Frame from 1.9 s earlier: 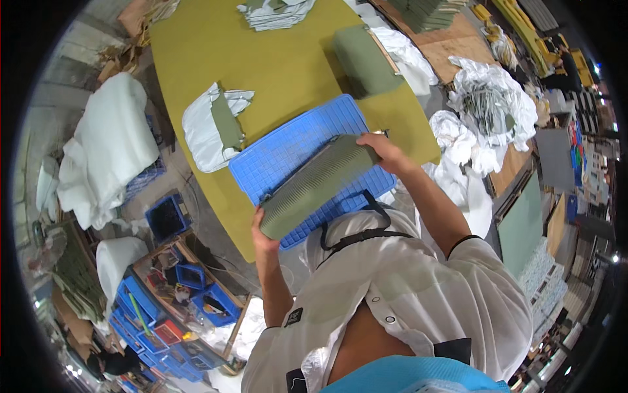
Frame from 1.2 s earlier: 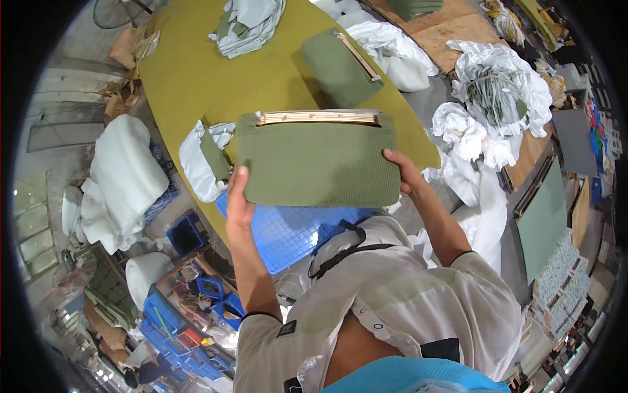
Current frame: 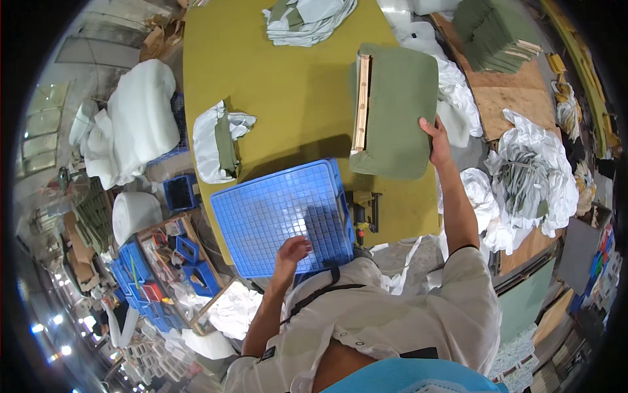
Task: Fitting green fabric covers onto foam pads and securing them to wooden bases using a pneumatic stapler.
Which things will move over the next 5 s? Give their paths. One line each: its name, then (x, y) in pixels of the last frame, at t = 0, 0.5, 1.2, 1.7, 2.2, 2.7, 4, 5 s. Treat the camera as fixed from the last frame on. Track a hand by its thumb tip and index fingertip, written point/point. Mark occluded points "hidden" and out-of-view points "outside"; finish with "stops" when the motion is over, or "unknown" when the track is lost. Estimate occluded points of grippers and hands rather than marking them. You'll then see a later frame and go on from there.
green upholstered cushion with wooden base: (394, 111) (394, 110) (386, 98) (386, 91) (384, 108) stops
white foam pad on wooden base: hidden hidden hidden (329, 372) (329, 372) (329, 372) (333, 370) (303, 384)
left hand: (305, 248)/(306, 239) (290, 261)/(293, 257) (288, 285)/(289, 282) (297, 287)/(297, 284) (297, 313)/(302, 309) (305, 343)/(304, 341) (339, 364)/(343, 360) (306, 382)/(308, 378)
right hand: (422, 119)/(421, 109) (414, 127)/(413, 120) (404, 110)/(414, 101) (404, 121)/(417, 111) (384, 130)/(386, 125) (242, 217)/(243, 211) (287, 334)/(289, 329) (291, 347)/(295, 344)

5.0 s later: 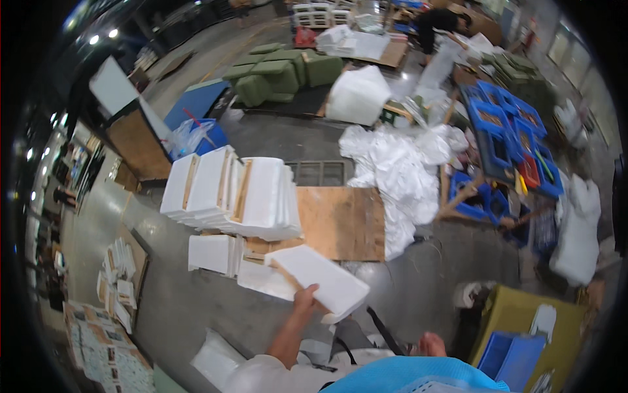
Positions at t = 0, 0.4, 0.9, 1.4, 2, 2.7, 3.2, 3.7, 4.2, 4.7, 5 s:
white foam pad on wooden base: (320, 281) (483, 328) (537, 368) (509, 379) (503, 378) (518, 381) (516, 392) stops
long white batting strip: (316, 349) (316, 349) (316, 349) (316, 349) (316, 349) (316, 349) (316, 349) (316, 349) (372, 345) outside outside
left hand: (316, 284)/(314, 281) (470, 339)/(464, 328) (514, 346)/(511, 342) (530, 352)/(526, 344) (526, 352)/(530, 346) (544, 371)/(547, 364) outside outside (463, 374)/(460, 372) outside outside
right hand: (426, 335)/(421, 337) (497, 359)/(488, 346) outside outside/(513, 392) outside outside outside (383, 366)/(384, 364) (374, 364)/(370, 360) outside outside

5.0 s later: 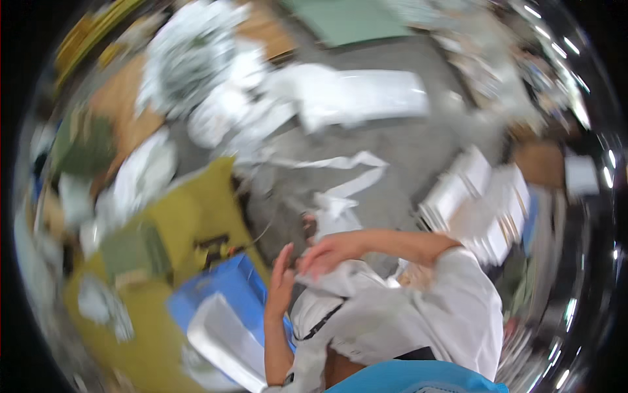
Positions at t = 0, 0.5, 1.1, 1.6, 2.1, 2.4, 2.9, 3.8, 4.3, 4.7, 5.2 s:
long white batting strip: (339, 277) (279, 299) (219, 295) (215, 345) (291, 377) (254, 379) outside (229, 329) (231, 333) (253, 330) (261, 326)
left hand: (301, 270)/(293, 248) (236, 316)/(234, 310) (204, 364)/(205, 362) outside/(243, 392) outside outside (276, 382)/(277, 375) (278, 375)/(274, 364) outside (212, 302)/(211, 297) (229, 298)/(227, 298)
right hand: (322, 276)/(305, 274) (283, 294)/(260, 284) (210, 280)/(212, 262) (168, 256)/(170, 244) (277, 244)/(272, 236) (157, 235)/(154, 234) outside (159, 313)/(159, 290) (189, 276)/(188, 265) (215, 292)/(217, 288) (225, 282)/(226, 282)

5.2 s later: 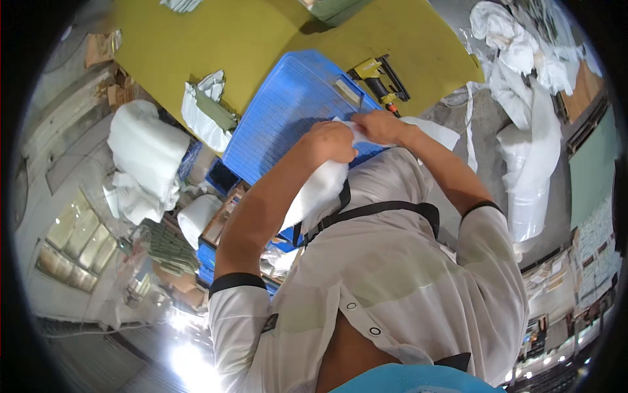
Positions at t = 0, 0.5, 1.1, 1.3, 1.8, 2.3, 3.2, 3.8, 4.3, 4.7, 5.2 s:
white foam pad on wooden base: (314, 192) (309, 190) (294, 197) (283, 208) (279, 205) stops
long white batting strip: (322, 179) (326, 182) (301, 196) (295, 200) (273, 218) stops
green fabric cover with pale lining: (208, 114) (208, 114) (208, 114) (208, 114) (208, 114) (214, 112) (206, 181) (185, 176) (177, 146) hidden (252, 227)
left hand: (356, 154)/(345, 138) (347, 123)/(354, 124) (226, 227)/(228, 214) (259, 216)/(263, 200) (236, 183)/(240, 176) (242, 117)/(247, 118) (184, 202)/(173, 203) (170, 235)/(157, 251) (172, 297)/(141, 310) outside (245, 310)/(235, 301)
right hand: (362, 128)/(360, 125) (377, 149)/(362, 120) (359, 142)/(349, 113) (344, 127)/(340, 105) (362, 110)/(357, 93) (392, 148)/(401, 116) (191, 181)/(192, 183) (171, 161)/(171, 160) (172, 136)/(168, 127) (238, 162)/(226, 137) (278, 223)/(260, 212)

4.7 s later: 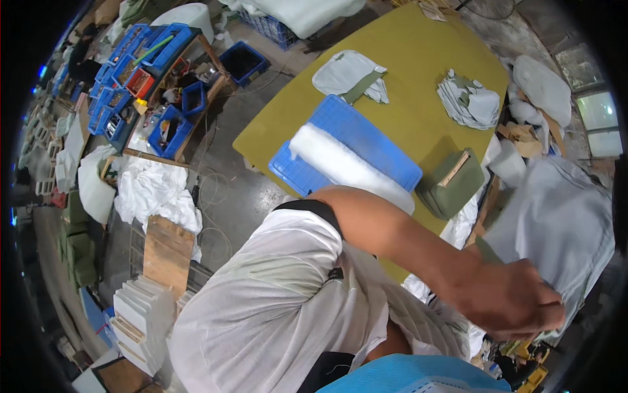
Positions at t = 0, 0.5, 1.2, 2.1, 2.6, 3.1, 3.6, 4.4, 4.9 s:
green fabric cover with pale lining: (554, 231) (359, 156) (329, 155) (321, 162) (330, 164) (338, 169) (354, 160) (377, 178) (379, 196)
left hand: (527, 331)/(538, 317) (379, 177)/(380, 159) (298, 136)/(294, 140) (294, 169)/(294, 163) (293, 142)/(306, 139) (318, 150)/(320, 135) (346, 177)/(359, 177) (358, 198)/(372, 201) (369, 205)/(383, 210)
right hand: (447, 183)/(448, 171) (347, 177)/(350, 157) (319, 172)/(312, 144) (317, 167)/(320, 133) (317, 165)/(319, 133) (353, 183)/(347, 162) (369, 185)/(373, 180) (339, 174)/(366, 165) (384, 180)/(398, 185)

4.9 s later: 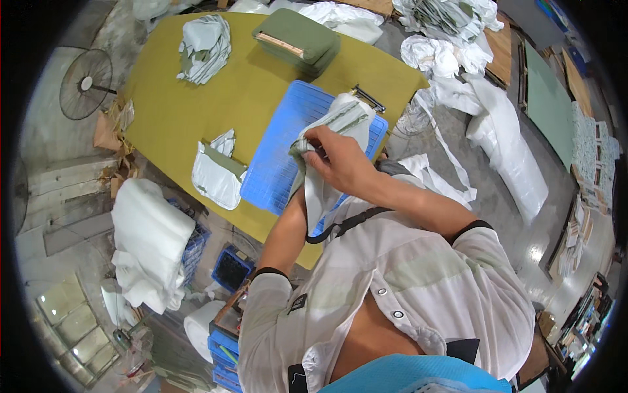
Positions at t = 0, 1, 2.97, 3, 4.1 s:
white foam pad on wooden base: (343, 123) (343, 123) (358, 150) (358, 151) (365, 203)
green fabric cover with pale lining: (329, 147) (329, 154) (336, 167) (336, 168) (354, 187)
left hand: (342, 147)/(345, 130) (359, 137)/(361, 125) (302, 233)/(309, 231) (303, 233)/(310, 233) (318, 153)/(319, 153)
right hand: (309, 153)/(310, 134) (361, 119)/(354, 113) (336, 99)/(339, 110) (335, 99)/(338, 111) (369, 126)/(370, 130)

